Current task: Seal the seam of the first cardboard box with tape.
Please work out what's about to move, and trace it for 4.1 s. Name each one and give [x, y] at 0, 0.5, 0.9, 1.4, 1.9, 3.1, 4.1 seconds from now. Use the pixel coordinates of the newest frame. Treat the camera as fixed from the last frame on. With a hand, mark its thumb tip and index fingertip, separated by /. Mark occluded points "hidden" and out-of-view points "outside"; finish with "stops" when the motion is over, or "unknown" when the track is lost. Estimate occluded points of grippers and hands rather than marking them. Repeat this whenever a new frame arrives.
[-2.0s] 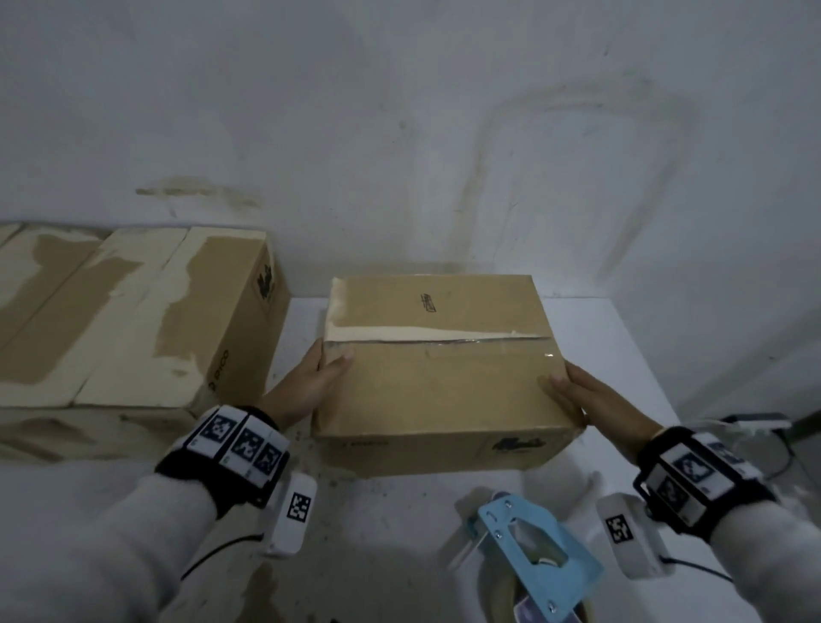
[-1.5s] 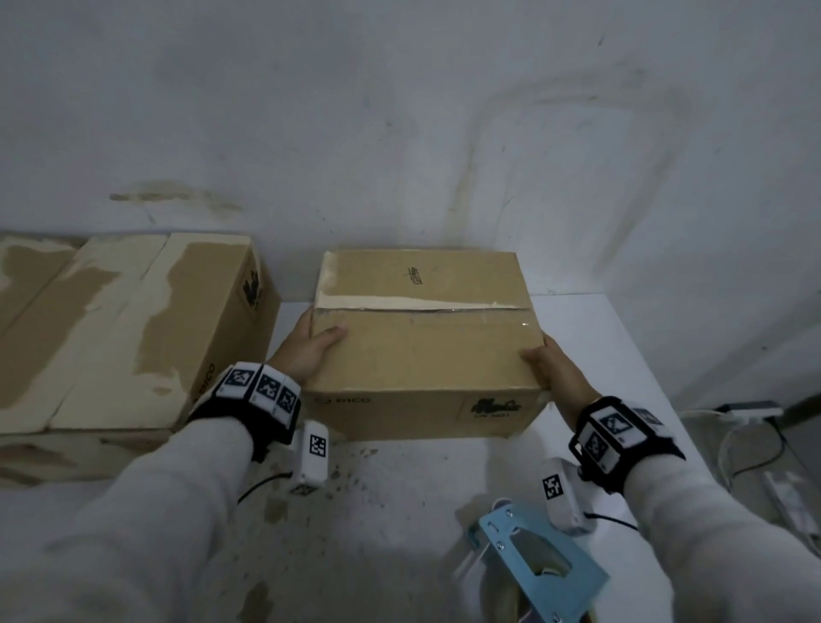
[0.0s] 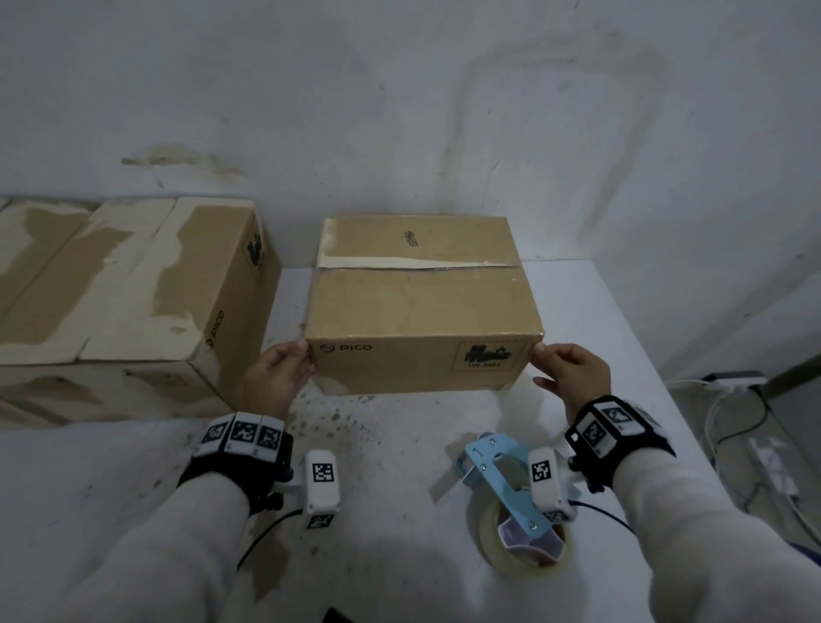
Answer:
brown cardboard box with a pale strip: [422, 303] [420, 303] [421, 303] [419, 302] [420, 304] [426, 300] [454, 308]
left hand: [299, 344]/[305, 349] [318, 320]/[308, 341] [318, 319]/[292, 310] [315, 322]/[311, 306] [315, 324]/[313, 302] [401, 297]/[387, 263] [442, 361]/[420, 274]
right hand: [537, 348]/[542, 359] [534, 322]/[533, 355] [529, 317]/[536, 340] [537, 323]/[530, 330] [540, 325]/[546, 314] [406, 301]/[416, 271] [496, 361]/[508, 284]

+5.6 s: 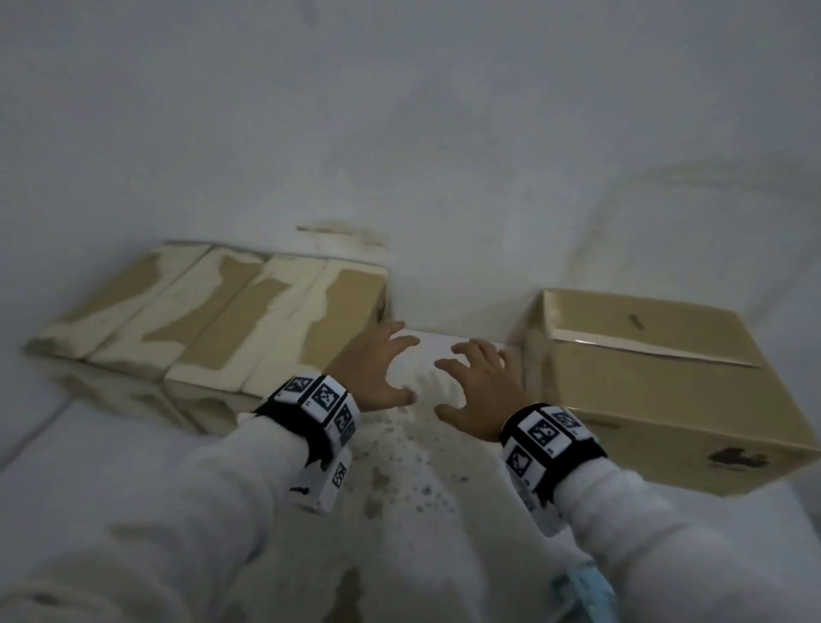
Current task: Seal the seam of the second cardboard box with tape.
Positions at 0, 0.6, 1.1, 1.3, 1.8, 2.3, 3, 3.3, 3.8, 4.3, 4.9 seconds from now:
cardboard box with torn patches: [289, 340] [292, 350] [354, 372] [381, 394] [394, 413] [388, 405] [401, 414] [408, 445] stops
blue tape dispenser with tape roll: [584, 596] [584, 596] [584, 596] [584, 596] outside [593, 614] [542, 340] [474, 312] [427, 297] [397, 299] [396, 309]
left hand: [424, 399]/[421, 332] [279, 420]/[300, 346] [394, 460]/[391, 386] [440, 484]/[427, 409] [502, 507]/[465, 429] [499, 493]/[460, 419] [467, 409]/[450, 407] [362, 284]/[406, 341] [345, 278]/[369, 324] [341, 304]/[337, 306] [343, 308]/[334, 312]
right hand: [429, 407]/[434, 363] [316, 422]/[315, 371] [431, 439]/[405, 401] [496, 482]/[479, 427] outside/[643, 579] outside/[638, 590] [550, 444]/[533, 415] [463, 409]/[463, 387] [395, 374]/[406, 372] [375, 348]/[385, 360] [379, 348]/[385, 357]

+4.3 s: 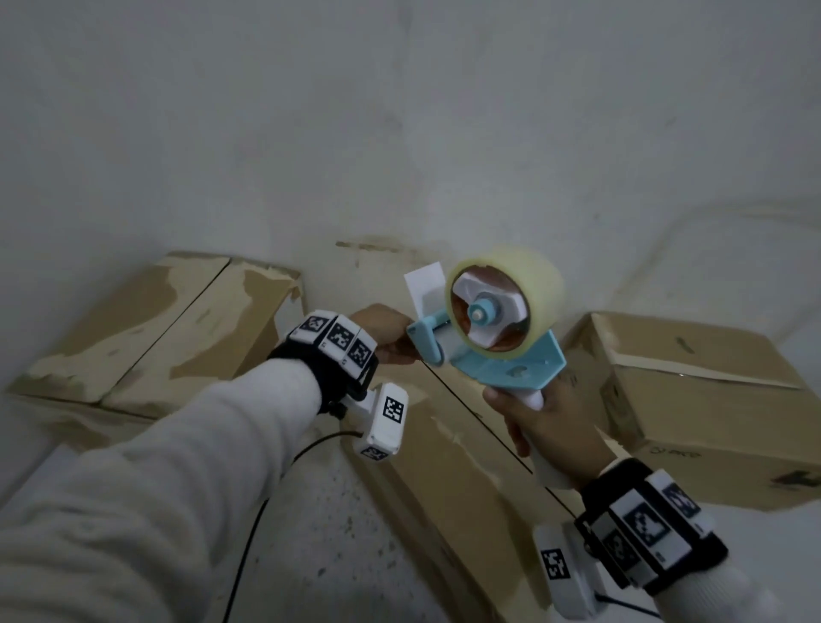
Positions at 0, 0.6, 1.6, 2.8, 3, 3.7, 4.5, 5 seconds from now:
cardboard box with torn patches: [462, 488] [462, 488] [462, 488] [457, 473] [436, 453] [430, 421] [445, 423] [465, 416]
blue tape dispenser with tape roll: [496, 331] [470, 330] [465, 334] [589, 480] [569, 453] [625, 488] [681, 513] [666, 543]
left hand: [417, 333]/[419, 337] [402, 335]/[391, 338] [403, 365]/[421, 365] [452, 398]/[431, 346] [508, 503]/[449, 402] [525, 508]/[446, 424] [517, 502]/[523, 443] [539, 476]/[517, 421]
right hand: [488, 389]/[499, 402] [477, 385]/[483, 396] [472, 389]/[482, 404] [568, 545]/[572, 538] [543, 512]/[545, 499] [599, 548]/[609, 540] [649, 577]/[692, 594] [645, 622]/outside

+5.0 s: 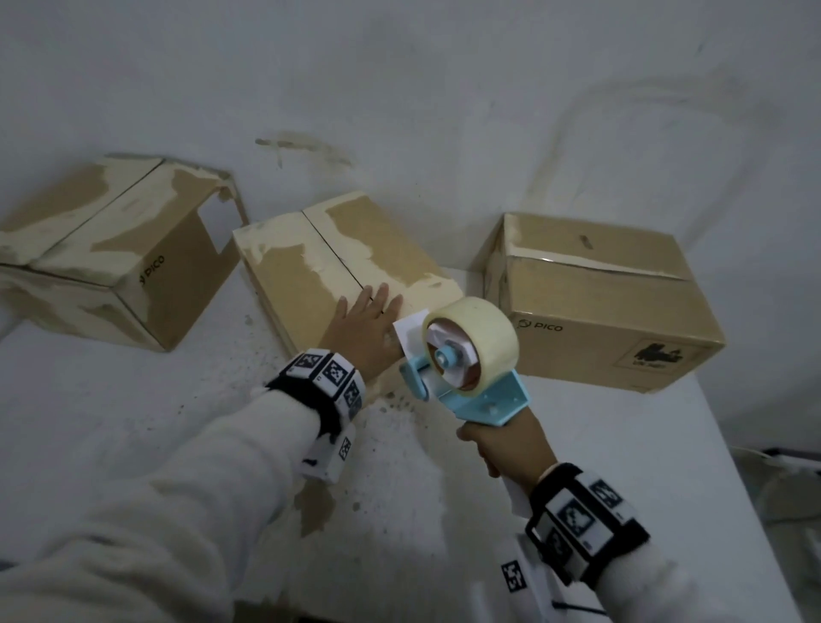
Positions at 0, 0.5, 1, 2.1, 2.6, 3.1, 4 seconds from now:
cardboard box with torn patches: [346, 285] [351, 282] [348, 290] [320, 309] [295, 311] stops
blue tape dispenser with tape roll: [467, 364] [449, 368] [447, 359] [430, 269] [360, 234] [341, 257] [337, 298]
left hand: [403, 334]/[396, 293] [393, 331]/[385, 289] [388, 327]/[385, 289] [319, 366]/[344, 314] [263, 197]/[317, 256] [281, 268]/[294, 268] [209, 293]/[206, 300]
right hand: [460, 434]/[475, 433] [437, 427]/[450, 428] [442, 427]/[448, 426] [427, 345]/[436, 343] [358, 309]/[368, 307] [337, 326]/[346, 324] [346, 353]/[344, 345]

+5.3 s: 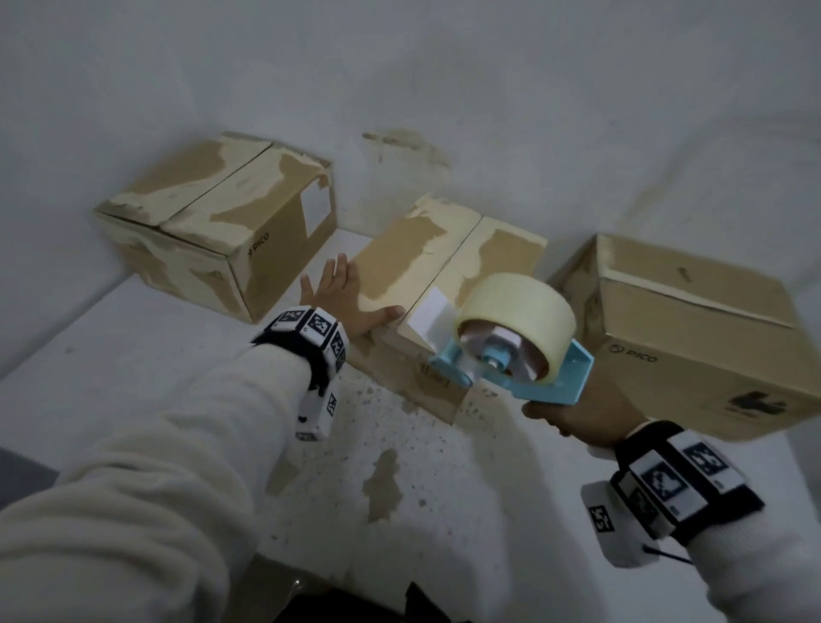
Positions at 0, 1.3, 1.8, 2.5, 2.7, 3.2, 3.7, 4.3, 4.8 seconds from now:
cardboard box with torn patches: [436, 302] [448, 306] [447, 302] [442, 299] [431, 304] [415, 324] [423, 345] stops
blue tape dispenser with tape roll: [509, 347] [581, 392] [544, 391] [556, 391] [578, 369] [555, 288] [597, 259] [611, 296] [605, 300]
left hand: [399, 309]/[352, 265] [477, 364]/[443, 302] [470, 383]/[456, 364] [482, 385]/[448, 370] [423, 376]/[420, 334] [358, 327]/[344, 322] [517, 183]/[526, 248] [529, 265]/[530, 276] [526, 216]/[525, 201]
right hand: [527, 409]/[538, 404] [598, 459]/[604, 440] [562, 458]/[570, 447] [563, 460]/[578, 454] [567, 436]/[589, 439] [535, 352]/[554, 363] [557, 325]/[572, 330] [554, 344]/[569, 349] [552, 348]/[564, 350]

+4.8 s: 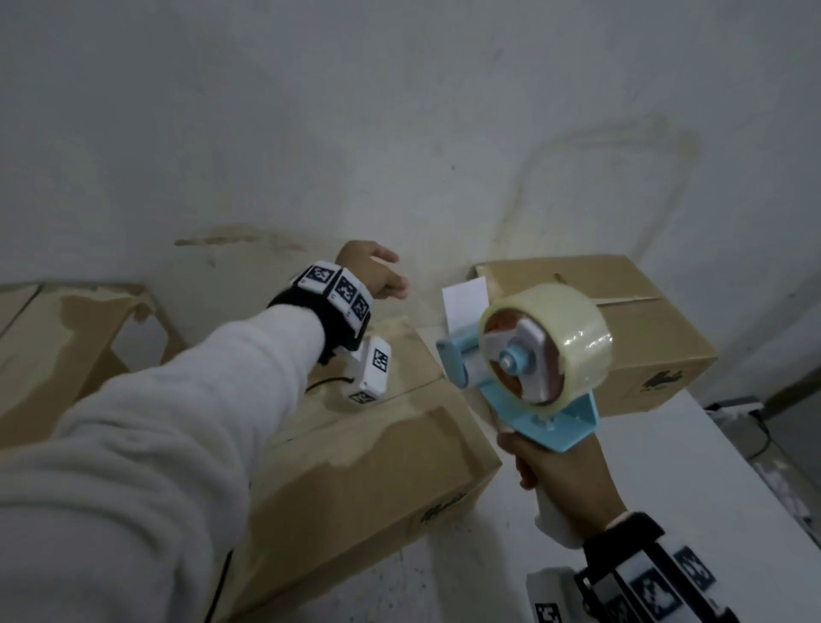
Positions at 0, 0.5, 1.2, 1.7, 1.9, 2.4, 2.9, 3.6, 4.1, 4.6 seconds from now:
cardboard box with torn patches: [353, 469] [353, 469] [353, 469] [347, 469] [348, 461] [348, 469] [324, 442] [303, 430] [306, 425] [307, 424]
blue tape dispenser with tape roll: [532, 369] [496, 365] [493, 367] [488, 364] [493, 356] [546, 438] [534, 410] [556, 415] [574, 428] [535, 426]
left hand: [410, 287]/[401, 269] [399, 314]/[403, 305] [397, 313]/[391, 315] [420, 347]/[409, 314] [420, 356]/[411, 310] [424, 356]/[410, 309] [482, 450]/[463, 368] [459, 419]/[455, 358] [452, 419]/[465, 384] [455, 396]/[443, 355]
right hand: [501, 440]/[519, 446] [480, 433]/[499, 441] [474, 430]/[494, 430] [477, 431]/[492, 428] [491, 441]/[505, 440] [537, 533]/[559, 538] [532, 495]/[546, 495] [563, 507]/[581, 505] [579, 523]/[597, 521] [545, 512]/[555, 511]

